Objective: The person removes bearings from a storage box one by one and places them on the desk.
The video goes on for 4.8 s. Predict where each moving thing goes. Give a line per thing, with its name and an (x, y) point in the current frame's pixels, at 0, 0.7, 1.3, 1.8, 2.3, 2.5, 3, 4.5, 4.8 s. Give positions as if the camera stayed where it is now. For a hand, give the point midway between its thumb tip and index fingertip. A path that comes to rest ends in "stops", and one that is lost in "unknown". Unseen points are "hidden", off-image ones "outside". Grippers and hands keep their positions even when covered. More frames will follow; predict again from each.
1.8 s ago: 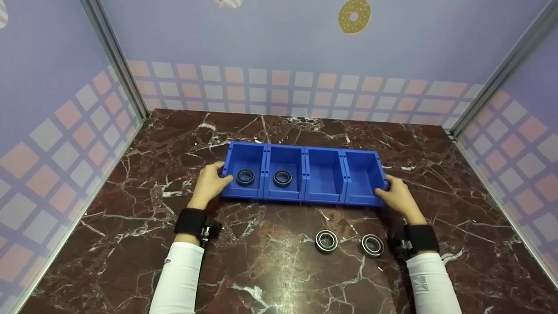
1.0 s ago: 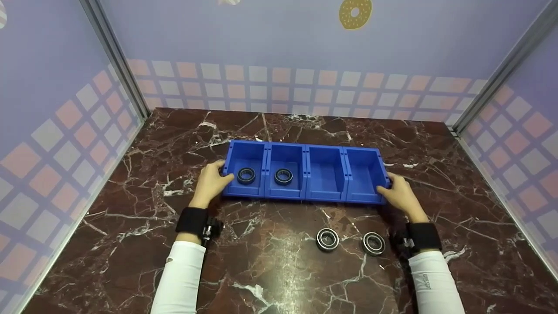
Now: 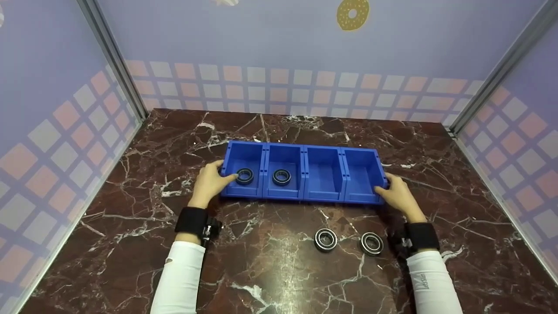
left hand: (228, 164) (227, 158) (229, 153) (234, 151) (241, 149) (247, 150) (261, 153) (288, 167) (289, 168)

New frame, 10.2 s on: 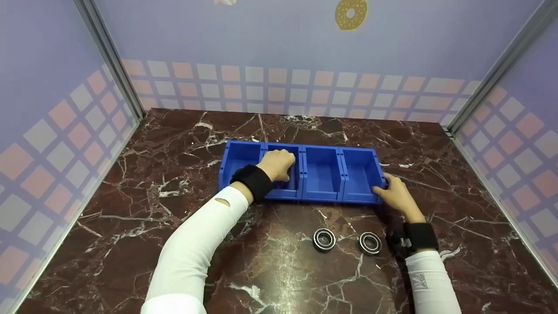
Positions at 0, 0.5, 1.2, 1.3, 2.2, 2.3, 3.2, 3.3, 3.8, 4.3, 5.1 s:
black and silver ball bearing: (286, 171) (287, 166) (288, 162) (288, 162) (287, 164) (287, 166) (289, 174) (289, 174) (287, 180) (286, 186) (285, 198)
left hand: (283, 170) (286, 166) (288, 163) (288, 162) (287, 165) (287, 167) (288, 175) (287, 176) (288, 181) (288, 186) (285, 199)

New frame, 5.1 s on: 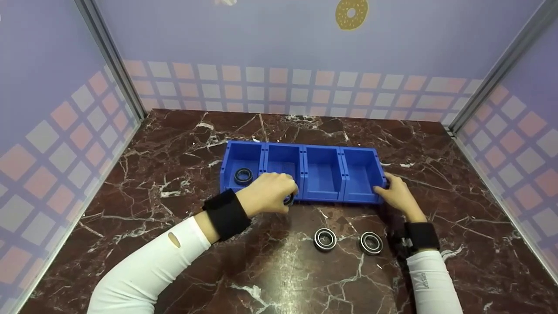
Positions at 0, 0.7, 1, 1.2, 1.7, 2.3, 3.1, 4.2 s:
black and silver ball bearing: (286, 198) (285, 210) (284, 215) (284, 218) (284, 226) (284, 234) stops
left hand: (286, 199) (283, 212) (280, 218) (279, 220) (281, 226) (280, 232) (279, 237) (282, 237)

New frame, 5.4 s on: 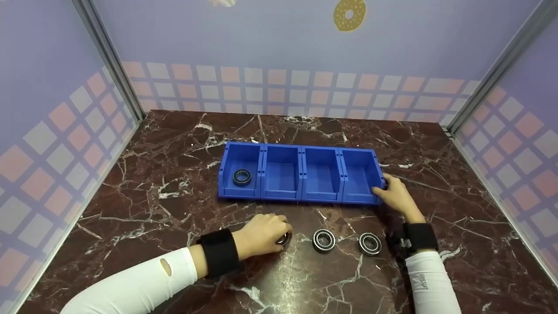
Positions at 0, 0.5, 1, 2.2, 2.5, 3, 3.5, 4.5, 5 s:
left hand: (281, 236) (279, 228) (276, 218) (260, 189) (255, 184) (251, 178) (250, 173) stops

